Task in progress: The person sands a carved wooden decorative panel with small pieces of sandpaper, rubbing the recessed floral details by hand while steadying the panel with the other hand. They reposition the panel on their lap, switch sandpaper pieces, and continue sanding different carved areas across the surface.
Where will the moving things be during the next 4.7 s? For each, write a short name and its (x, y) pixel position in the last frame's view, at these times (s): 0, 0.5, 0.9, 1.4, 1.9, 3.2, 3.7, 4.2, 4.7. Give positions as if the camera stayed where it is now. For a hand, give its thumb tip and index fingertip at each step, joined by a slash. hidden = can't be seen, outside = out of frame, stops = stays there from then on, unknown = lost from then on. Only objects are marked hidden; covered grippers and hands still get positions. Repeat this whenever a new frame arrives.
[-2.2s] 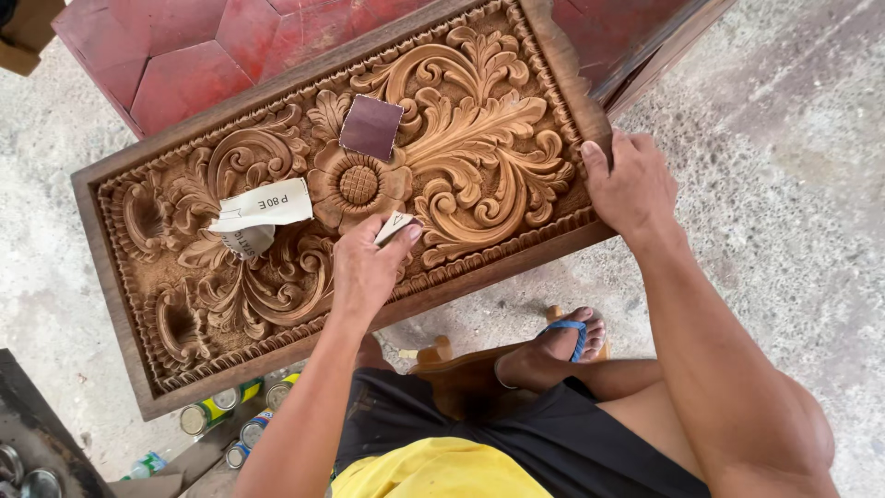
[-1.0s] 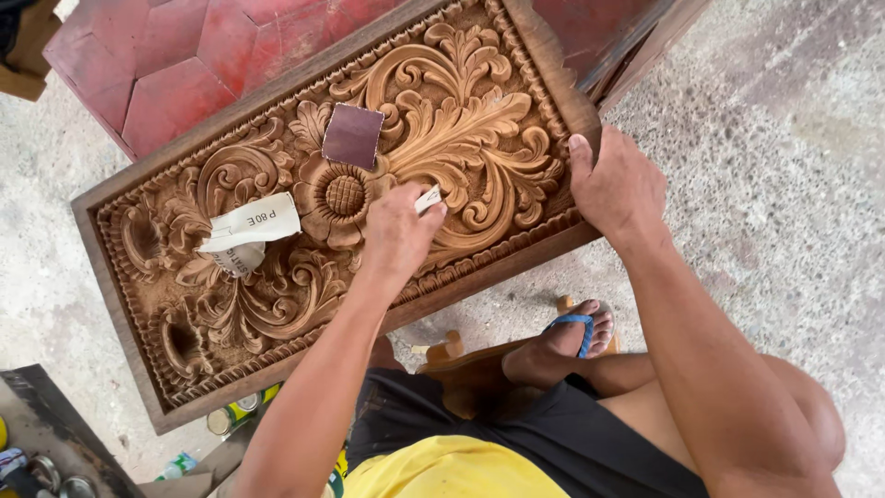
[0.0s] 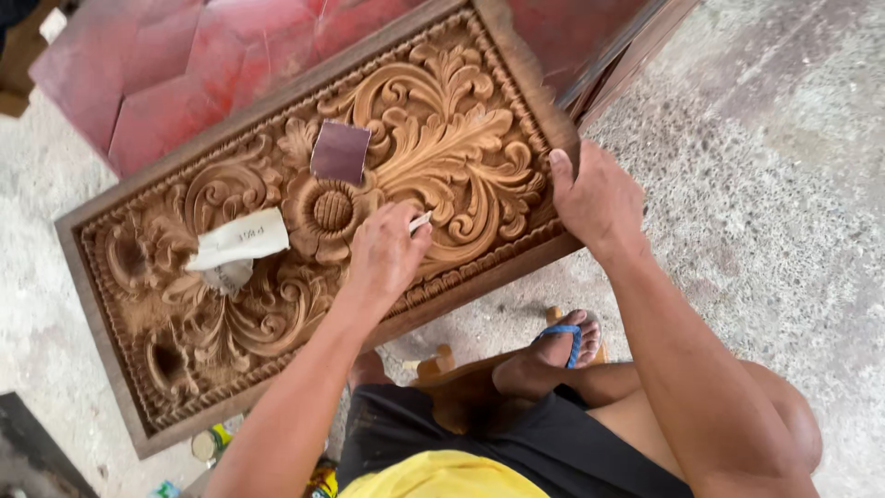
carved wooden panel: (322, 214) (323, 218) (319, 219) (318, 218) (314, 219) (212, 274) (218, 280) stops
small folded sandpaper piece: (419, 221) (411, 211) (425, 226) (417, 224) (420, 229) (389, 246) (382, 261) stops
left hand: (427, 227)/(417, 220) (426, 219)/(411, 223) (429, 229)/(422, 226) (419, 233)/(413, 235) (425, 228)/(418, 225) (266, 400)/(217, 346) (268, 407)/(225, 357) (262, 408)/(220, 359) (264, 413)/(222, 363)
right hand: (560, 152)/(582, 156) (559, 156)/(580, 155) (560, 154)/(579, 160) (557, 157)/(577, 158) (558, 159)/(575, 162) (372, 258)/(396, 258) (368, 266)/(383, 262) stops

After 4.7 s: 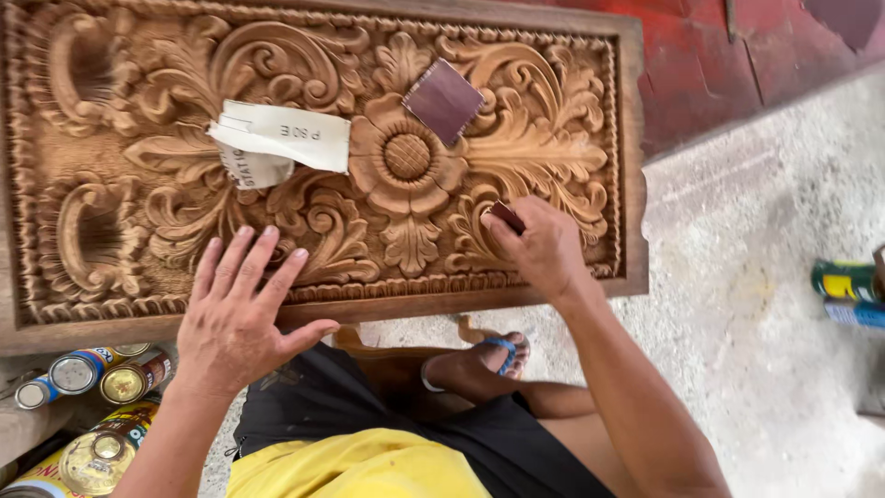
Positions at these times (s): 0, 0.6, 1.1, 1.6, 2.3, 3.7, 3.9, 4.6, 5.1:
carved wooden panel: (326, 160) (337, 168) (343, 168) (338, 167) (329, 169) (327, 169) (317, 165) (312, 175) (328, 195)
small folded sandpaper piece: (506, 217) (502, 218) (504, 221) (526, 221) (525, 209) (509, 210) (522, 218) (499, 221) (591, 245)
left hand: (333, 325)/(300, 252) (336, 328)/(304, 258) (338, 329)/(308, 259) (333, 327)/(300, 256) (329, 330)/(294, 259) (330, 331)/(297, 259) (326, 331)/(294, 258) (319, 340)/(286, 265) (374, 371)/(337, 312)
right hand: (491, 221)/(506, 223) (491, 218)/(498, 216) (490, 220)/(504, 226) (500, 222)/(507, 230) (501, 219)/(511, 220) (500, 217)/(506, 225) (495, 223)/(509, 222) (484, 226)/(496, 238) (576, 225)/(580, 231)

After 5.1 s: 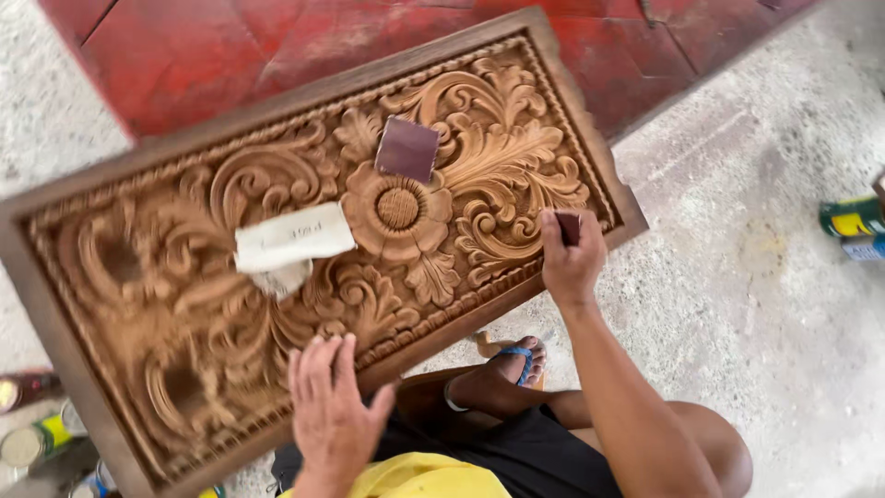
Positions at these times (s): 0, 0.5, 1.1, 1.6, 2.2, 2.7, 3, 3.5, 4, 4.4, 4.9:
carved wooden panel: (321, 235) (319, 226) (325, 223) (330, 221) (332, 221) (336, 223) (338, 222) (343, 222) (355, 228) stops
small folded sandpaper piece: (567, 228) (503, 225) (519, 221) (509, 214) (511, 211) (513, 215) (513, 211) (517, 219) (533, 214) (539, 209) (516, 217)
left hand: (393, 386)/(348, 336) (379, 366)/(357, 313) (378, 355)/(360, 307) (382, 351)/(363, 305) (384, 349)/(365, 302) (388, 351)/(370, 303) (388, 349)/(369, 304) (395, 347)/(378, 300) (403, 349)/(384, 303) (405, 350)/(385, 307) (401, 357)/(382, 312)
right hand: (548, 214)/(555, 218) (486, 218)/(497, 231) (497, 214)/(505, 224) (492, 210)/(504, 222) (491, 210)/(504, 225) (496, 208)/(510, 218) (497, 213)/(515, 223) (503, 215)/(519, 221) (516, 214)/(528, 222) (515, 218)/(531, 226) (508, 217)/(524, 223)

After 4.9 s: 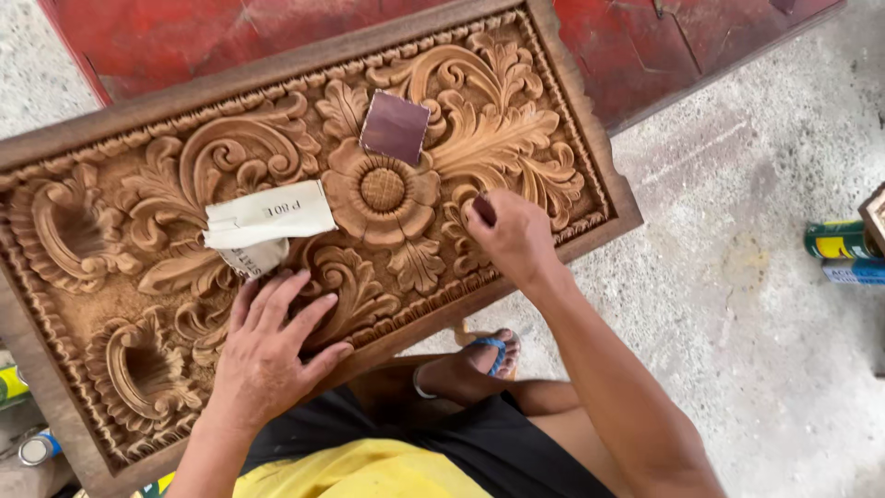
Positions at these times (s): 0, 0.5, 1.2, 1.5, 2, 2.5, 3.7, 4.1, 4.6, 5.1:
carved wooden panel: (307, 212) (293, 210) (263, 159) (263, 159) (271, 161) (270, 159) (259, 152) (256, 155) (253, 155) (239, 154)
small folded sandpaper piece: (484, 210) (626, 200) (398, 253) (302, 276) (311, 252) (311, 245) (308, 238) (310, 231) (325, 258) (307, 235)
left hand: (344, 348)/(327, 298) (316, 405)/(280, 355) (395, 378)/(399, 360) (326, 288)/(310, 272) (335, 249)/(320, 248) (338, 241)/(320, 240) (336, 237)/(313, 243) (337, 237)/(311, 233) (329, 265)/(325, 253) (327, 254)/(306, 249)
right hand: (475, 209)/(492, 217) (596, 193)/(606, 201) (412, 394)/(414, 348) (426, 223)/(441, 176) (388, 197)/(418, 149) (389, 198)/(419, 149) (386, 199)/(418, 147) (386, 202)/(416, 151) (383, 202)/(413, 150) (368, 201)/(404, 144)

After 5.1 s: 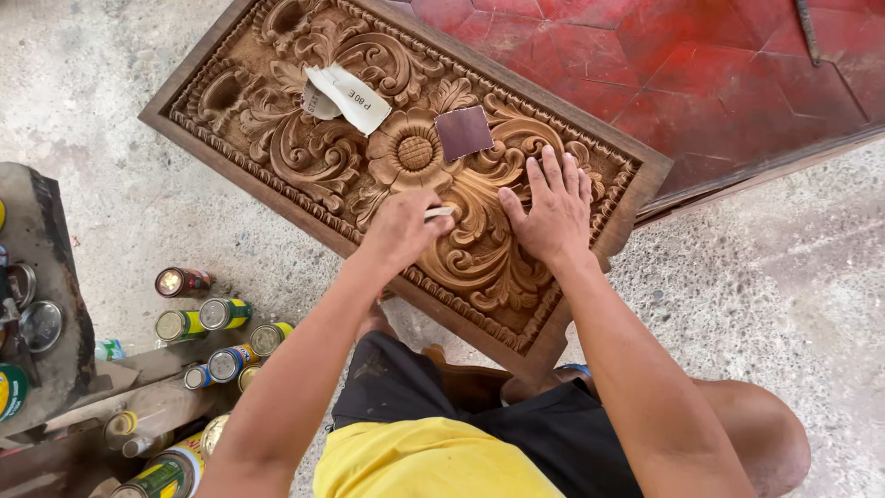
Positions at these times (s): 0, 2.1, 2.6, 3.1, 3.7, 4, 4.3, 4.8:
carved wooden panel: (401, 147) (140, 29) (140, 29) (140, 29) (366, 128) (390, 151) (383, 152) (364, 162)
small folded sandpaper piece: (438, 212) hidden hidden (426, 172) (436, 177) (299, 258) (319, 297) (301, 256)
left hand: (455, 218)/(440, 212) outside outside (133, 190)/(99, 173) (440, 178)/(413, 160) (319, 248)/(303, 235) (329, 292)/(328, 281) (301, 248)/(300, 237)

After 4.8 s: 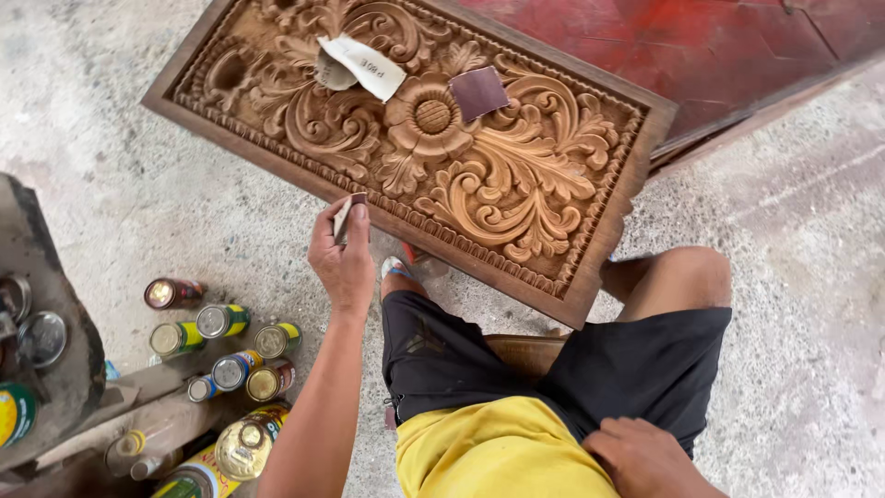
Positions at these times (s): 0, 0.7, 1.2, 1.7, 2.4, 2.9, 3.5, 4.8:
carved wooden panel: (415, 111) (442, 100) (450, 95) (446, 104) (439, 108) (441, 110) (448, 98) hidden
small folded sandpaper piece: (350, 216) (452, 183) (438, 202) (475, 182) (456, 189) (502, 195) (563, 203) (479, 165)
left hand: (358, 201)/(354, 193) (479, 175)/(465, 174) (463, 183)/(451, 187) (488, 178)/(485, 173) (474, 178)/(466, 176) (482, 245)/(485, 212) (369, 97)/(284, 96) unknown
right hand: (601, 455)/(587, 442) (556, 147)/(580, 108) (551, 142)/(575, 108) (548, 146)/(572, 110) (552, 144)/(574, 111) (545, 239)/(549, 220) (542, 198)/(544, 206) (459, 164)/(478, 161)

